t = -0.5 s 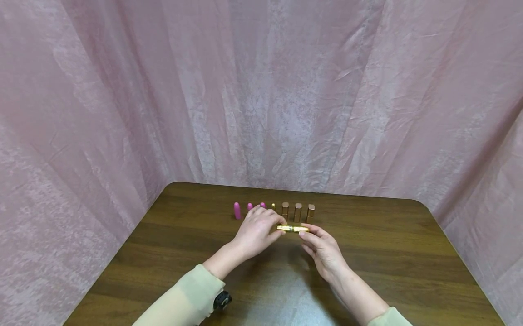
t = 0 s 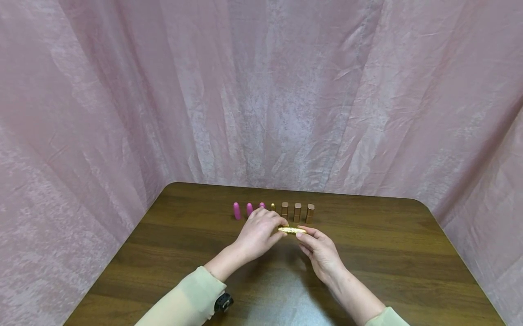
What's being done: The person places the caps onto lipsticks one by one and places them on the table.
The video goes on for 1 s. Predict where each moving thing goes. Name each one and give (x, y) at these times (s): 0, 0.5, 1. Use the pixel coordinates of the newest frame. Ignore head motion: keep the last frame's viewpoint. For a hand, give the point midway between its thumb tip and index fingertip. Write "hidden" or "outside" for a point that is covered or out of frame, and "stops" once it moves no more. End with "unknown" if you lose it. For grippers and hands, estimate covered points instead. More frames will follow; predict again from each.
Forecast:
gold lipstick tube: (287, 230) (287, 235) (250, 230)
gold lipstick cap: (298, 231) (296, 234) (254, 226)
left hand: (284, 230) (285, 236) (250, 230)

